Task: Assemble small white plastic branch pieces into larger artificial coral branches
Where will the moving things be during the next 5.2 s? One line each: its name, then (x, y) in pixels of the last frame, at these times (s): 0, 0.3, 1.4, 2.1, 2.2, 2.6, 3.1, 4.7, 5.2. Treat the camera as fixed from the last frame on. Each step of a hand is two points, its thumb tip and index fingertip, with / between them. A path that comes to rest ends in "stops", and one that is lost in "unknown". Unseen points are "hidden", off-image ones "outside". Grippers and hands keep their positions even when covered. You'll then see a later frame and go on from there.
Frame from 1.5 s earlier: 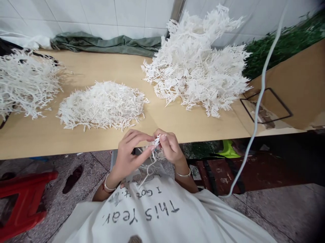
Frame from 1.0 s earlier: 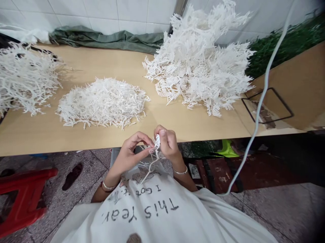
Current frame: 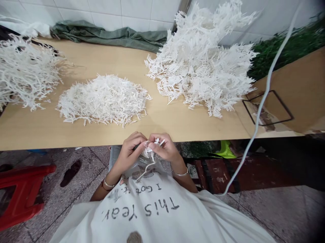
white plastic coral branch: (151, 150) (152, 151) (147, 151) (147, 149) (147, 151) (149, 151) (149, 152) (235, 125) (194, 124)
left hand: (146, 145)/(147, 150) (149, 148)/(148, 152) (141, 141)/(139, 152) (147, 149)/(146, 144) (146, 150)/(145, 147) (145, 150)/(143, 147) (146, 149)/(144, 146) (132, 155)/(139, 149) (108, 105)/(104, 98)
right hand: (146, 146)/(154, 149) (148, 140)/(154, 148) (144, 143)/(149, 147) (147, 135)/(149, 148) (145, 139)/(151, 150) (143, 141)/(153, 150) (144, 141)/(155, 150) (279, 125)/(267, 137) (245, 118)/(227, 129)

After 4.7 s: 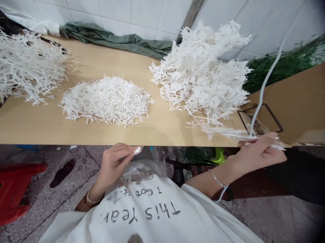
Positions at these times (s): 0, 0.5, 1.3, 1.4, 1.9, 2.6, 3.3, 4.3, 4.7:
white plastic coral branch: (231, 132) (194, 129) (192, 137) (189, 136) (182, 147) (155, 144) (151, 154) (145, 147) (142, 147)
left hand: (134, 155)/(141, 150) (112, 104)/(108, 98) (130, 135)/(119, 108) (133, 132)/(121, 104) (134, 130)/(116, 101) (150, 152)/(152, 137) (144, 154)/(142, 147) (136, 134)/(137, 138) (132, 132)/(132, 138)
right hand: (270, 134)/(260, 145) (242, 126)/(225, 135) (240, 124)/(224, 129) (236, 123)/(221, 129) (220, 125)/(205, 142) (159, 141)/(156, 135) (159, 131)/(151, 150) (141, 145)/(150, 145) (138, 147)/(145, 148)

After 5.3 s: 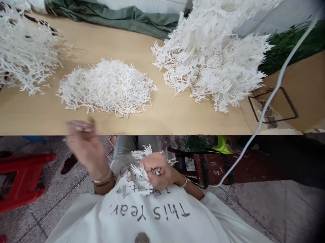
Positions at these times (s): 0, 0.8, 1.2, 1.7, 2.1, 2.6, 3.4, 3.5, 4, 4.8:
white plastic coral branch: (143, 170) (149, 158) (151, 149) (147, 154) (148, 152) (151, 149) (145, 147) (145, 147) (145, 152) (147, 152)
right hand: (144, 167)/(153, 170) (148, 150)/(155, 155) (152, 141)/(158, 147) (147, 147)/(152, 151) (147, 145)/(152, 150) (150, 144)/(155, 148) (138, 141)/(144, 147) (138, 142)/(146, 146) (139, 152)/(146, 151) (135, 145)/(147, 148)

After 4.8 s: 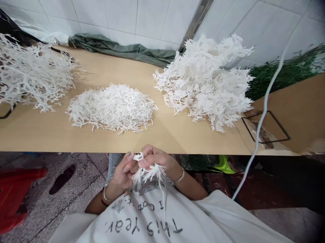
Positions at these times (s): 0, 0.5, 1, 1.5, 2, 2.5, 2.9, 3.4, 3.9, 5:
white plastic coral branch: (150, 173) (154, 163) (148, 155) (155, 146) (152, 155) (145, 161) (135, 169) (136, 163) (136, 166) (156, 169)
left hand: (131, 155)/(126, 172) (135, 152)/(126, 168) (128, 133)/(127, 151) (140, 130)/(134, 128) (151, 142)/(160, 141) (139, 151)/(147, 152) (135, 152)/(133, 162) (134, 153)/(134, 164) (137, 157)/(132, 169) (54, 134)/(87, 128)
right hand: (139, 166)/(150, 169) (146, 155)/(155, 162) (144, 139)/(150, 154) (155, 131)/(156, 142) (148, 145)/(156, 154) (143, 151)/(148, 163) (135, 163)/(142, 168) (139, 157)/(139, 157) (140, 162)/(141, 165) (161, 168)/(169, 173)

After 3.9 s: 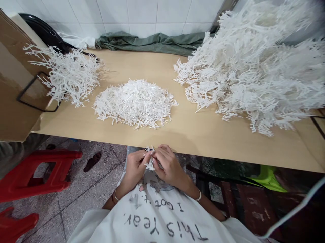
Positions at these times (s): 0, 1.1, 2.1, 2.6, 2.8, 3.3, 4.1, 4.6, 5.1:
white plastic coral branch: (150, 161) (170, 168) (160, 156) (159, 157) (159, 161) (162, 166) (170, 162) (167, 171) (157, 168)
left hand: (151, 153)/(146, 163) (80, 126)/(106, 122) (142, 109)/(143, 112) (160, 151)/(152, 151) (157, 150)/(154, 154) (104, 118)/(107, 124) (159, 150)/(165, 133) (157, 160)/(158, 166) (154, 157)/(147, 168)
right hand: (154, 158)/(155, 161) (176, 168)/(184, 175) (163, 150)/(168, 157) (161, 154)/(170, 159) (160, 156)/(169, 162) (163, 161)/(170, 167) (171, 150)/(171, 156) (171, 160)/(172, 166) (158, 163)/(160, 169)

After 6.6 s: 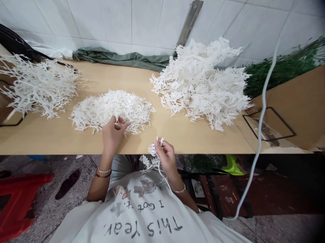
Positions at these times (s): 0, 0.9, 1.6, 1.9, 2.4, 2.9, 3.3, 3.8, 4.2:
white plastic coral branch: (153, 160) (152, 161) (150, 157) (146, 163) (142, 167) (145, 171) (147, 170) (147, 169) (152, 161)
small white plastic sprig: hidden hidden hidden hidden hidden (141, 161) (143, 161) (126, 172) hidden
left hand: (130, 124)/(122, 124) (121, 120)/(123, 123) (150, 152)/(148, 155) (146, 154)/(145, 161) (138, 153)/(132, 167) (139, 154)/(137, 166) (140, 155)/(136, 170) (118, 160)/(121, 176) (123, 119)/(121, 125)
right hand: (155, 141)/(158, 151) (151, 142)/(155, 151) (148, 144)/(153, 154) (144, 148)/(149, 157) (139, 157)/(141, 164) (145, 158)/(151, 169) (149, 160)/(152, 171) (160, 149)/(161, 159) (164, 135)/(165, 147)

